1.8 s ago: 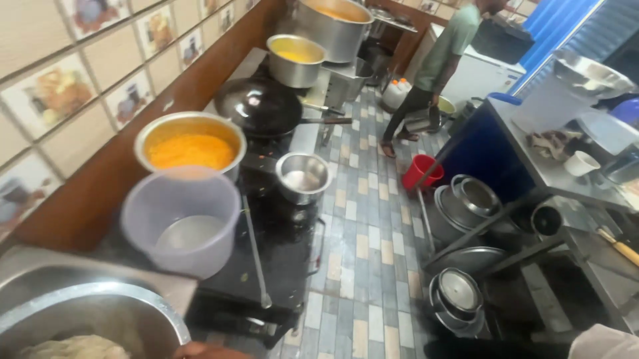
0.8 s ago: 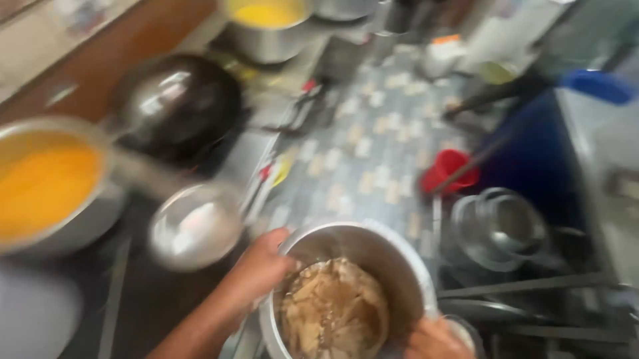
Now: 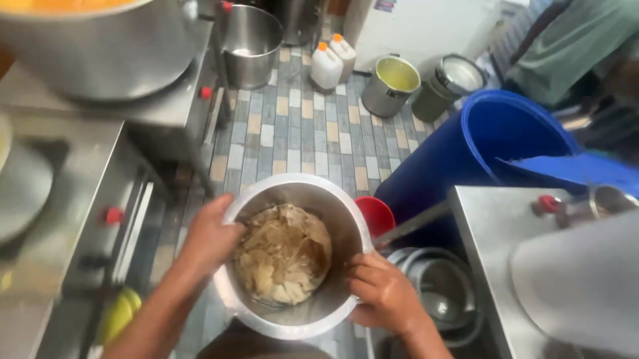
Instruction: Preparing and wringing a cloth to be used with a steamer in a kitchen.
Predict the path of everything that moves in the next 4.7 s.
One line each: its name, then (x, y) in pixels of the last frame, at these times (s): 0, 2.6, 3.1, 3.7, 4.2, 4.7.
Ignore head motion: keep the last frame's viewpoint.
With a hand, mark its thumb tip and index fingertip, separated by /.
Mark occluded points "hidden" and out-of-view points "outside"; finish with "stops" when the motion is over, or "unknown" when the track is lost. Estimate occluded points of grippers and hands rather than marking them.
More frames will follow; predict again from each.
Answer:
deep open steel pot: (295, 256) outside outside hidden hidden hidden
left hand: (237, 236)/(245, 221) outside outside unknown

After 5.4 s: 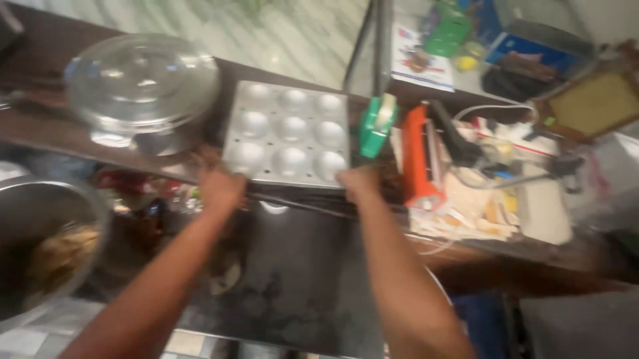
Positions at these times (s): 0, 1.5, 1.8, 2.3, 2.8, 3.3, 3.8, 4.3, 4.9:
brown stained steamer cloth: hidden (42, 273) (67, 276) outside outside outside outside outside (0, 227)
square metal idli tray: (290, 132) outside stops
left hand: (240, 172)/(209, 152) (216, 336)/(216, 316) outside/(56, 353) outside outside outside outside outside outside
right hand: (342, 175)/(352, 181) (256, 325)/(257, 313) (19, 261)/(10, 259) outside unknown

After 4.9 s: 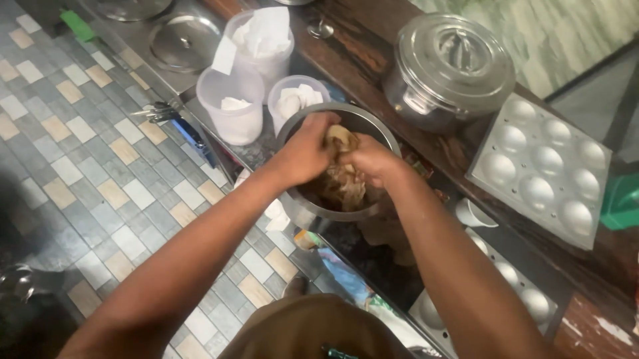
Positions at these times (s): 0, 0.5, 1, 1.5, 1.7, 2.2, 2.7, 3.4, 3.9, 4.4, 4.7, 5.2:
brown stained steamer cloth: (339, 140) (344, 164) (352, 153) (354, 144) (351, 144) (354, 138) (361, 155) outside outside outside outside outside
left hand: (331, 147)/(336, 121) (334, 163)/(332, 159) (345, 155)/(347, 134) (348, 140)/(350, 137) (346, 150)/(350, 139) (359, 159)/(366, 148) (354, 175)/(367, 147) outside outside outside outside outside
right hand: (334, 159)/(329, 145) (347, 166)/(350, 160) (349, 154)/(352, 149) (347, 152)/(347, 148) (356, 135)/(362, 131) (365, 119)/(368, 120) (377, 180)/(386, 141) outside outside outside outside outside

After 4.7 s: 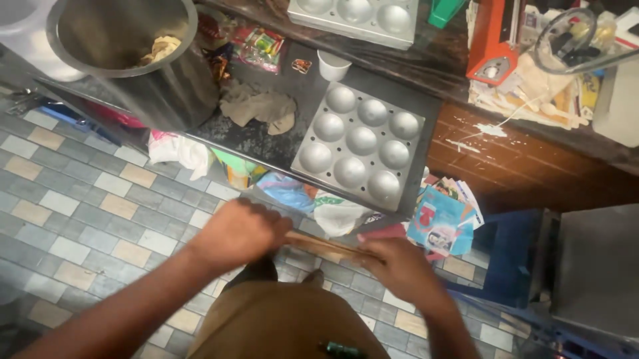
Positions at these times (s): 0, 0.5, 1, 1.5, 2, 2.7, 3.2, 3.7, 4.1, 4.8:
brown stained steamer cloth: (324, 247) (334, 210) (311, 237) (345, 209) (354, 158) (358, 155) (360, 174) (357, 160) (363, 152) (361, 158)
square metal idli tray: (354, 18) (354, 18) (354, 18) (354, 18) (354, 18) (354, 18) (354, 18) (354, 18) (354, 18) outside
left hand: (282, 240)/(280, 232) (262, 212)/(269, 205) (251, 200)/(257, 197) (272, 167)/(283, 167) (317, 92)/(317, 92) (331, 87)/(334, 80) (323, 103)/(317, 101) (316, 122)/(314, 118) (307, 141)/(306, 134) (294, 7)/outside
right hand: (358, 262)/(361, 251) (391, 247)/(394, 249) (388, 270)/(385, 257) (441, 202)/(429, 206) (423, 117)/(427, 117) (427, 118)/(432, 121) (425, 123)/(429, 126) (424, 126)/(428, 129) (439, 159)/(437, 157) (407, 20)/(422, 25)

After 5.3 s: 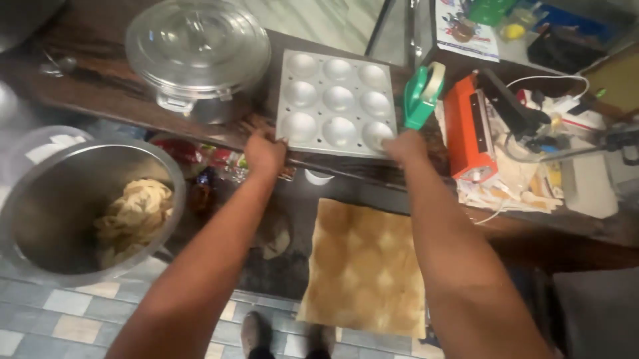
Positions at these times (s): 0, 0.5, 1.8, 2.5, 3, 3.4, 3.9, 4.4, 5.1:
cream steamer cloth: (143, 202) (143, 202) (143, 202) (85, 206) (75, 181) (89, 182) (24, 191) (71, 187) (81, 162)
square metal idli tray: (337, 102) (364, 104) hidden (161, 298) stops
left hand: (284, 137)/(273, 131) (279, 175)/(280, 157) (240, 311)/(233, 292) outside (66, 195)/(55, 158) (75, 200)/(75, 192) outside (6, 184)/(6, 153) (33, 208)/(39, 180)
right hand: (383, 141)/(399, 143) (415, 173)/(422, 158) unknown

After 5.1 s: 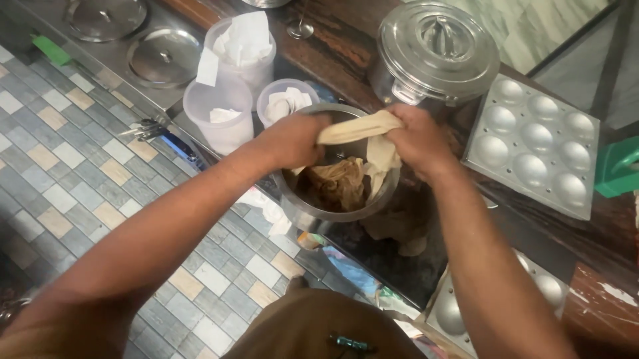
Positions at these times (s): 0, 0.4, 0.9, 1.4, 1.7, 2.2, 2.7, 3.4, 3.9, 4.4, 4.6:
cream steamer cloth: (364, 133) (344, 151) (343, 142) (347, 129) (340, 152) (335, 163) (352, 146) (339, 150) (338, 150) (351, 151) (352, 139)
left hand: (320, 155)/(329, 135) (359, 123)/(373, 96) (320, 161)/(317, 122) (338, 128)/(327, 109) (323, 164)/(353, 130) (339, 173)/(347, 157) (327, 159)/(346, 123) (335, 163)/(335, 159) (339, 166)/(338, 158) (342, 144)/(351, 121) (342, 135)/(343, 130)
right hand: (383, 139)/(371, 126) (330, 144)/(340, 93) (356, 147)/(347, 114) (331, 163)/(331, 126) (326, 179)/(327, 173) (348, 146)/(350, 141) (346, 159)/(347, 151) (347, 135)/(350, 136) (349, 131)/(355, 133) (345, 157)/(348, 155) (346, 139)/(351, 131)

